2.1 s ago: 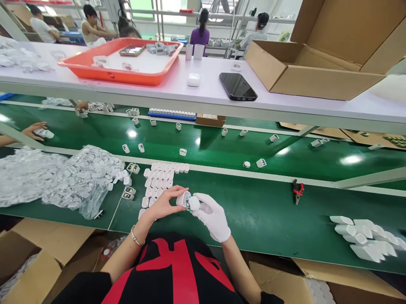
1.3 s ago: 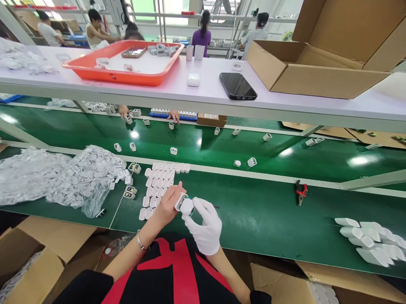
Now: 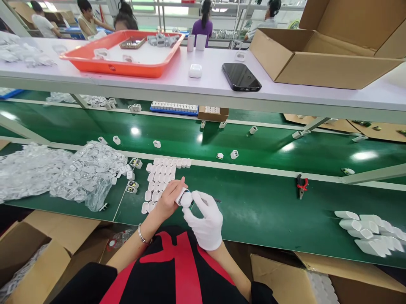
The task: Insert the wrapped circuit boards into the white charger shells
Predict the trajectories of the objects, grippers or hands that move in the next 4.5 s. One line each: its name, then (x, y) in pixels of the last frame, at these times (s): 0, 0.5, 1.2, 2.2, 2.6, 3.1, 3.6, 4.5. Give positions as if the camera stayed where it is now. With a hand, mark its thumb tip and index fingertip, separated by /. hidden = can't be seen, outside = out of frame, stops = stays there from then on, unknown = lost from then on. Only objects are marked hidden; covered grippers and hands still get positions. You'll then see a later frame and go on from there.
white charger shell: (181, 197) (183, 198) (169, 158) (171, 168) (161, 173) (150, 184) (143, 179) (126, 138)
wrapped circuit board: (187, 199) (186, 199) (176, 182) (176, 184) (172, 188) (168, 192) (161, 190) hidden
black tweezers: (216, 200) (216, 200) (216, 200) (184, 178) (181, 180) (181, 184) (209, 198) hidden
left hand: (182, 191)/(186, 178) (188, 194)/(187, 177) (185, 183)/(186, 176) (185, 185)/(182, 170) (181, 191)/(184, 181) (176, 194)/(177, 175) (160, 195)/(157, 173) (125, 171)/(129, 166)
right hand: (190, 204)/(189, 191) (185, 196)/(183, 183) (176, 186)/(170, 180) (192, 175)/(181, 174) (183, 179)/(171, 178) (185, 183)/(172, 183) (187, 184)/(185, 180) (150, 139)/(154, 137)

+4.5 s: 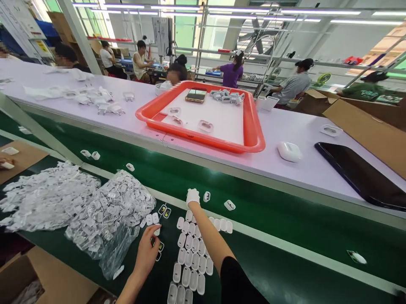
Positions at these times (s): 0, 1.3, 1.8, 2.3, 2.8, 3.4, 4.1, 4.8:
white charger shell: hidden (233, 294) outside outside outside outside outside outside
left hand: (156, 238)/(161, 228) (229, 290)/(230, 274) outside/(244, 292) outside outside outside outside outside
right hand: (185, 187)/(188, 184) outside/(256, 288) outside outside outside outside outside outside

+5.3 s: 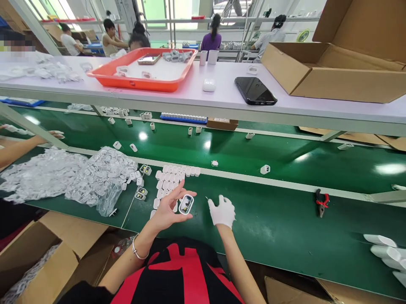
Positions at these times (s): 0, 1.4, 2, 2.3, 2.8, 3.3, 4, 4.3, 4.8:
white charger shell: (186, 204) (176, 209) (160, 193) (152, 171) (179, 147) stops
wrapped circuit board: (187, 204) (181, 210) (169, 199) hidden hidden hidden hidden hidden hidden
white charger shell: hidden hidden hidden hidden hidden (196, 168) (206, 173) (222, 185) (211, 189)
wrapped circuit board: (214, 163) (214, 163) (214, 163) (214, 163) (210, 169) (208, 171) (227, 193) (242, 183) (231, 197)
black tweezers: (207, 198) (192, 202) (214, 211) (214, 211) (214, 211) (214, 211) (214, 211) (214, 211) hidden
left hand: (192, 214)/(182, 177) (186, 215)/(175, 174) (169, 204)/(161, 175) (154, 188)/(149, 166) (152, 191)/(159, 185) (193, 176)/(196, 169) (212, 176)/(211, 170) (219, 191)/(229, 178) (212, 187)/(218, 180)
right hand: (209, 196)/(211, 196) (196, 195)/(193, 194) (188, 199)/(191, 187) (167, 175)/(167, 175) (172, 150)/(176, 151) (210, 179)/(213, 177) (223, 196)/(227, 195) (232, 193)/(236, 182) (219, 201)/(227, 189)

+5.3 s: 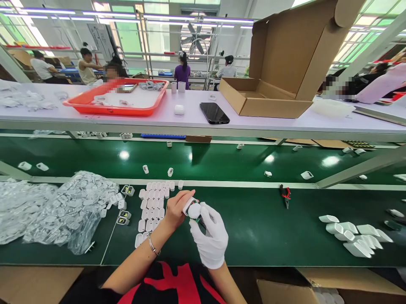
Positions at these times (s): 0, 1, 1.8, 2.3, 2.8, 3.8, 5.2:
white charger shell: (189, 206) (179, 208) (176, 205) (174, 203) (173, 203) (164, 205) (119, 210)
wrapped circuit board: (195, 210) (186, 212) (182, 208) (179, 206) (180, 208) (177, 209) (170, 221)
black tweezers: hidden hidden (197, 220) (199, 215) (190, 204) (188, 203) (204, 219)
left hand: (193, 199)/(195, 190) (192, 202)/(191, 199) (191, 207)/(191, 201) (184, 205)/(187, 198) (184, 209)/(188, 202) (178, 212)/(185, 204) (153, 230)/(143, 200)
right hand: (195, 219)/(202, 206) (184, 205)/(179, 194) (201, 224)/(197, 218) (197, 217)/(198, 214) (191, 201)/(188, 209) (192, 199)/(180, 196) (153, 220)/(151, 211)

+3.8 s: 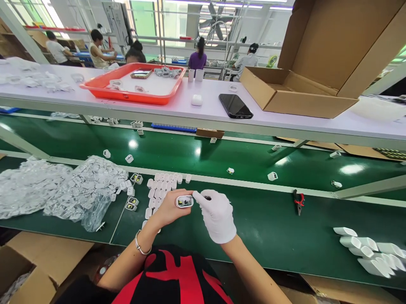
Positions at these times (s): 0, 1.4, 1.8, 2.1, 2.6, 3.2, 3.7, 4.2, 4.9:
white charger shell: (184, 201) (174, 211) (194, 164) (114, 156) stops
wrapped circuit board: (184, 202) (164, 209) hidden hidden hidden hidden hidden hidden hidden
wrapped circuit board: (230, 171) (230, 171) (230, 171) (230, 171) (230, 171) (181, 161) (196, 178) (210, 192) (210, 192)
black tweezers: (197, 198) (209, 215) stops
left hand: (188, 206)/(196, 199) (161, 219)/(152, 190) (122, 203)/(124, 193) (106, 196)/(109, 193) (92, 195)/(99, 189) (114, 209)/(117, 202) (106, 221)/(110, 215) (125, 199)/(130, 195) (130, 203)/(132, 202)
right hand: (204, 195)/(192, 190) (161, 210)/(160, 201) (175, 157)/(176, 161) (141, 169)/(140, 173) (104, 205)/(105, 205) (186, 157)/(191, 158) (196, 172)/(199, 172) (129, 200)/(133, 199) (131, 200)/(131, 202)

